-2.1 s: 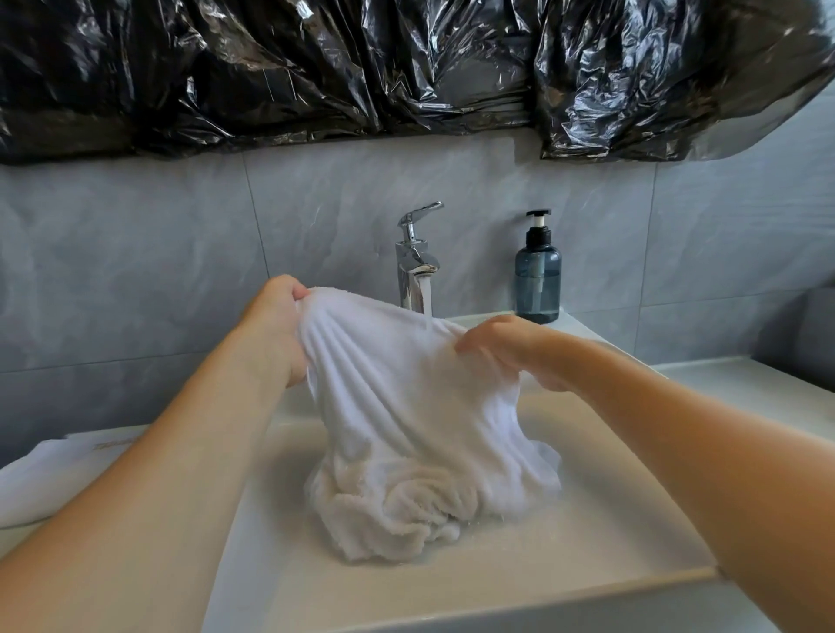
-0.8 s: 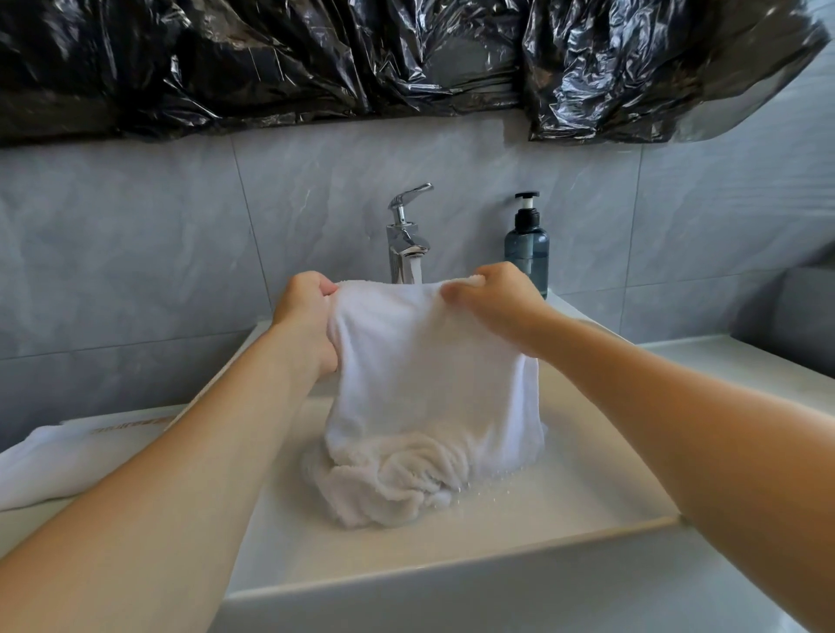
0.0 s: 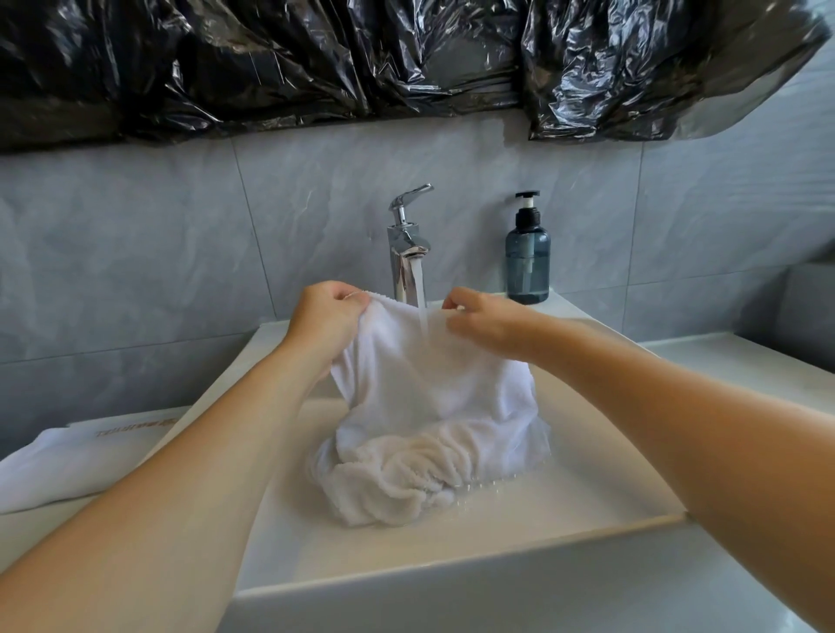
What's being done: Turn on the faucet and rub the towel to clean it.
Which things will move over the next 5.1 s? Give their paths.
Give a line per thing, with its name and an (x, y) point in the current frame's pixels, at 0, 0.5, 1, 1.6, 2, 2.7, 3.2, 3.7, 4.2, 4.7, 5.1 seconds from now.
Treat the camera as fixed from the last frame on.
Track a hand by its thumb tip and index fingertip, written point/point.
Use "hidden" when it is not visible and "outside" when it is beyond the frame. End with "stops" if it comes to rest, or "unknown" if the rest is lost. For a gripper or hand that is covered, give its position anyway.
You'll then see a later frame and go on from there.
wet white towel: (431, 407) (431, 413) (438, 402) (447, 407) (448, 399) (447, 402) (440, 400) (437, 406) (401, 387) (431, 396) (424, 401)
left hand: (367, 292)/(370, 302) (411, 312)/(375, 337) (401, 321)/(403, 328) (428, 316)/(422, 319) (413, 318)/(422, 303) (411, 311)/(416, 309) (380, 310)/(394, 276) (407, 318)/(400, 304) (306, 258)/(281, 252) (362, 290)/(356, 297) (373, 275)/(373, 291)
right hand: (454, 323)/(448, 321) (465, 321)/(459, 296) (490, 310)/(482, 306) (454, 327)/(469, 333) (477, 305)/(464, 302) (463, 286)/(472, 307) (446, 327)/(444, 329) (430, 307)/(437, 299) (408, 333)/(412, 336) (457, 308)/(454, 315) (437, 347)/(427, 322)

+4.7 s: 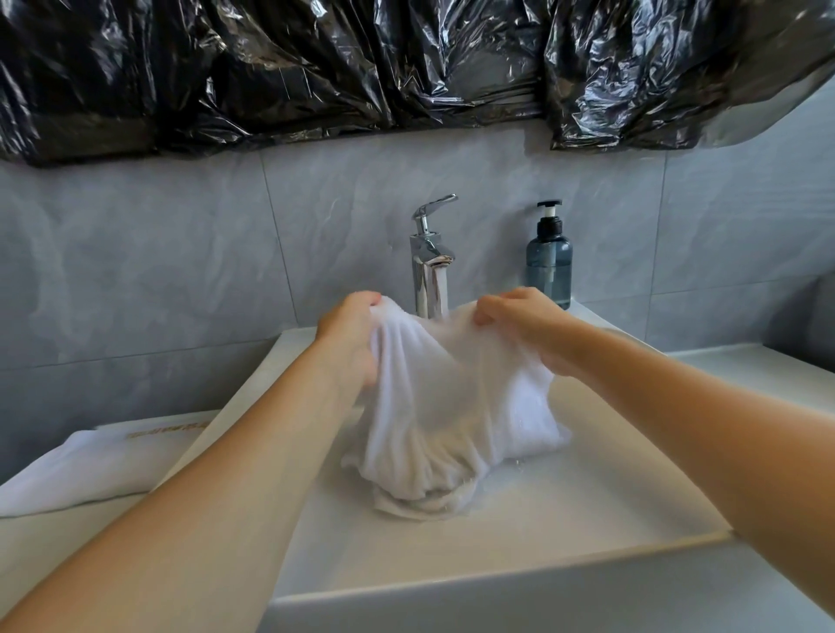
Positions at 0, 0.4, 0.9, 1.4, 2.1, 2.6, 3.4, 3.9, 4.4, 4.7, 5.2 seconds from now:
wet white towel: (454, 405) (446, 410) (459, 403) (466, 405) (464, 394) (479, 400) (469, 411) (451, 408) (460, 423) (439, 408) (426, 399)
left hand: (385, 299)/(379, 306) (397, 284)/(395, 299) (440, 339)/(393, 290) (446, 351)/(439, 354) (417, 297)/(434, 315) (462, 331)/(463, 325) (458, 348)/(441, 336) (416, 340)/(393, 336) (447, 383)/(457, 372) (414, 319)/(404, 323) (380, 315)/(382, 318)
right hand: (480, 317)/(477, 324) (460, 356)/(449, 331) (487, 306)/(484, 318) (498, 310)/(484, 321) (474, 302)/(481, 329) (516, 307)/(520, 313) (494, 326)/(503, 332) (465, 354)/(460, 338) (458, 350)/(457, 361) (443, 367)/(449, 345) (446, 324)/(447, 319)

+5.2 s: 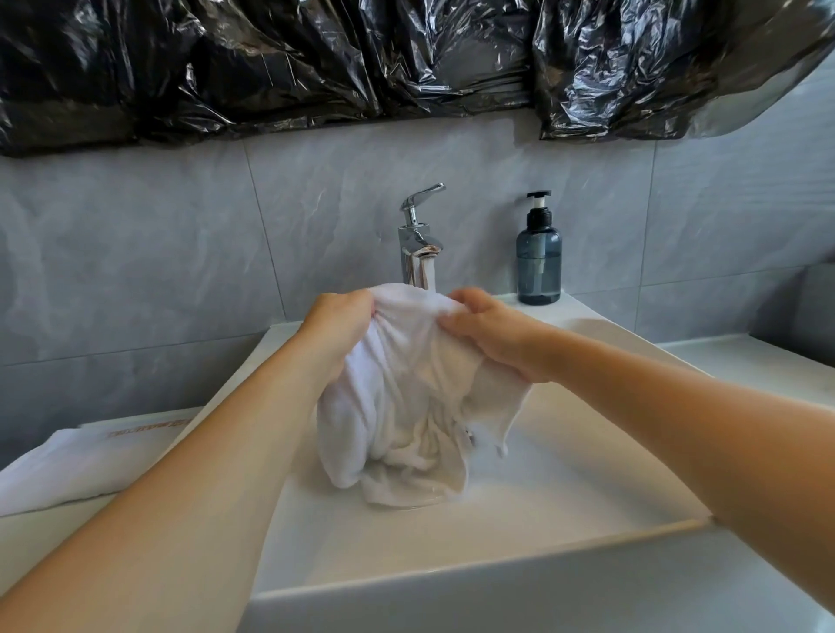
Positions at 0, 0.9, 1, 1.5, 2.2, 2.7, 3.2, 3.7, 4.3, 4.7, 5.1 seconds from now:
wet white towel: (415, 392) (444, 413) (453, 409) (459, 395) (476, 387) (473, 396) (472, 397) (462, 404) (451, 410) (437, 394) (435, 397)
left hand: (368, 307)/(370, 310) (465, 356)/(433, 342) (463, 386)/(417, 323) (404, 308)/(413, 319) (431, 340)/(430, 336) (439, 308)/(436, 311) (423, 302)/(428, 303) (414, 328)/(411, 322) (425, 349)/(405, 351) (402, 336)/(375, 337) (402, 342)/(376, 343)
right hand: (434, 315)/(436, 311) (477, 342)/(462, 339) (481, 331)/(478, 325) (469, 342)/(463, 344) (501, 297)/(503, 297) (491, 326)/(492, 335) (473, 325)/(474, 336) (458, 353)/(448, 345) (452, 340)/(441, 320) (433, 344)/(446, 314) (447, 284)/(443, 326)

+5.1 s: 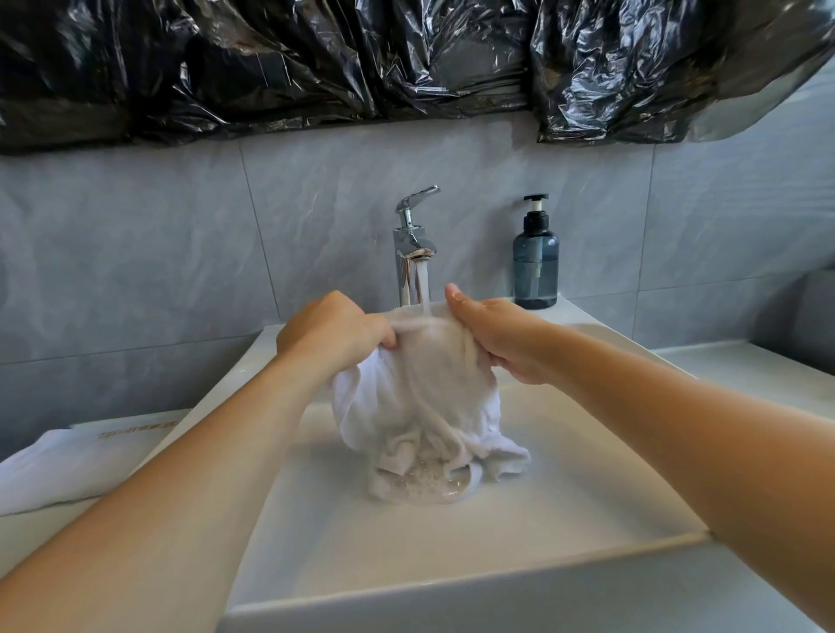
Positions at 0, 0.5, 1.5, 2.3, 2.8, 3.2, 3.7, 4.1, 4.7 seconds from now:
wet white towel: (428, 402) (414, 405) (454, 387) (456, 397) (460, 386) (454, 388) (467, 373) (437, 347) (428, 351)
left hand: (395, 346)/(369, 346) (387, 339)/(358, 339) (420, 307)/(421, 316) (422, 305)/(431, 304) (451, 345)/(410, 305) (414, 313)/(423, 337) (465, 339)/(432, 312) (416, 295)/(399, 297) (391, 294)/(368, 299)
right hand: (442, 287)/(437, 330) (419, 378)/(426, 307) (484, 312)/(485, 335) (445, 388)/(448, 369) (446, 344)/(451, 327) (462, 302)/(468, 315) (514, 298)/(504, 306) (450, 299)/(465, 320) (453, 310)/(454, 329)

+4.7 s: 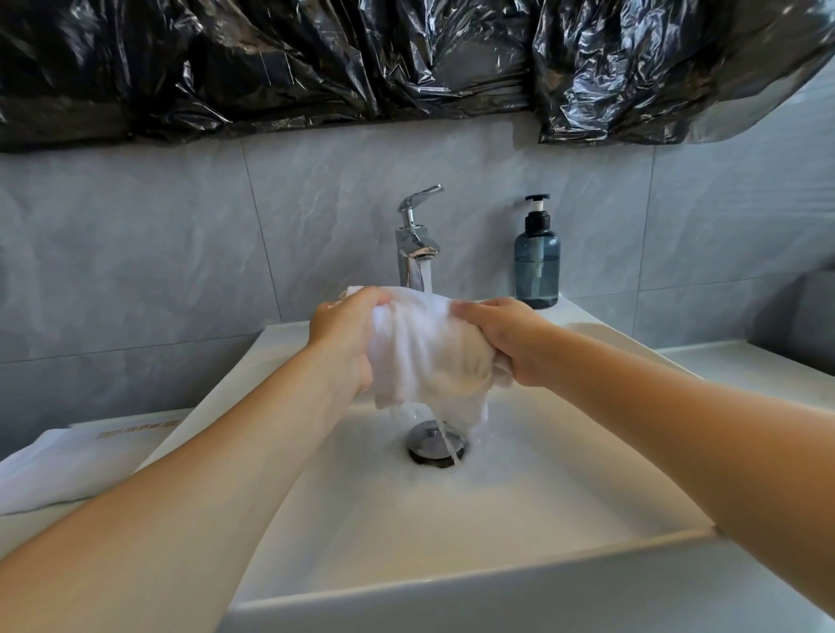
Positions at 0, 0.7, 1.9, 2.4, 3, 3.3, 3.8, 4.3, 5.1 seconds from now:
wet white towel: (431, 350) (428, 331) (425, 329) (443, 353) (447, 346) (447, 361) (445, 339) (439, 344) (438, 358)
left hand: (394, 293)/(370, 298) (413, 294)/(398, 280) (440, 346)/(389, 294) (443, 387)/(424, 302) (449, 363)/(425, 292) (442, 373)/(428, 300) (467, 387)/(441, 291) (434, 321)/(432, 287) (435, 314)/(449, 341)
right hand: (456, 309)/(456, 328) (463, 324)/(451, 330) (457, 330)/(443, 361) (446, 352)/(496, 358) (453, 332)/(465, 281) (449, 335)/(442, 327) (451, 309)/(463, 314) (451, 268)/(448, 299) (476, 298)/(466, 318)

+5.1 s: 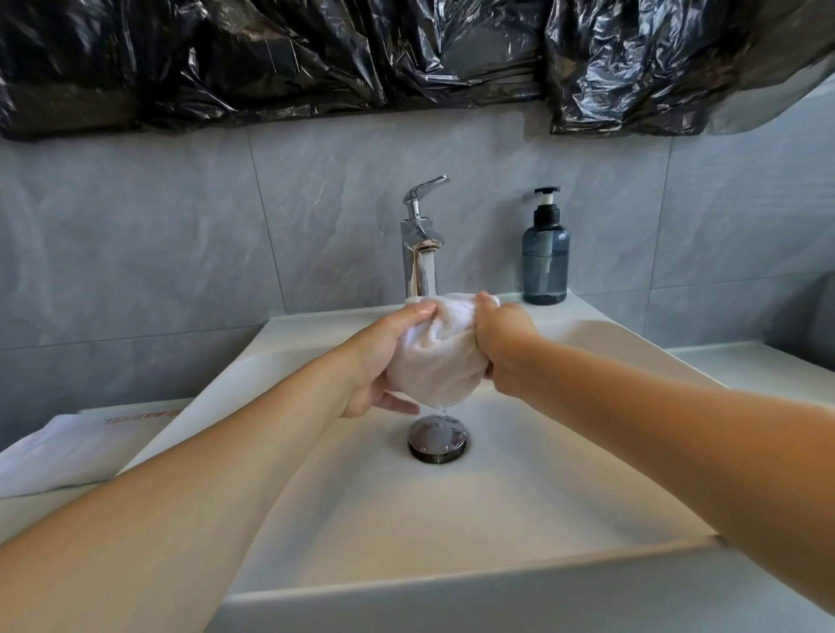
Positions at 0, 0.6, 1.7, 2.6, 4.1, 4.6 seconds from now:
wet white towel: (441, 352) (427, 344) (437, 336) (445, 335) (443, 339) (441, 344)
left hand: (438, 308)/(452, 335) (420, 308)/(433, 319) (411, 296)/(431, 301) (409, 334)/(443, 319) (419, 312)/(433, 322) (419, 314)/(429, 327)
right hand: (481, 292)/(471, 313) (443, 307)/(431, 305) (451, 294)/(454, 300) (475, 294)/(466, 298) (474, 299)/(461, 325) (466, 309)/(448, 334)

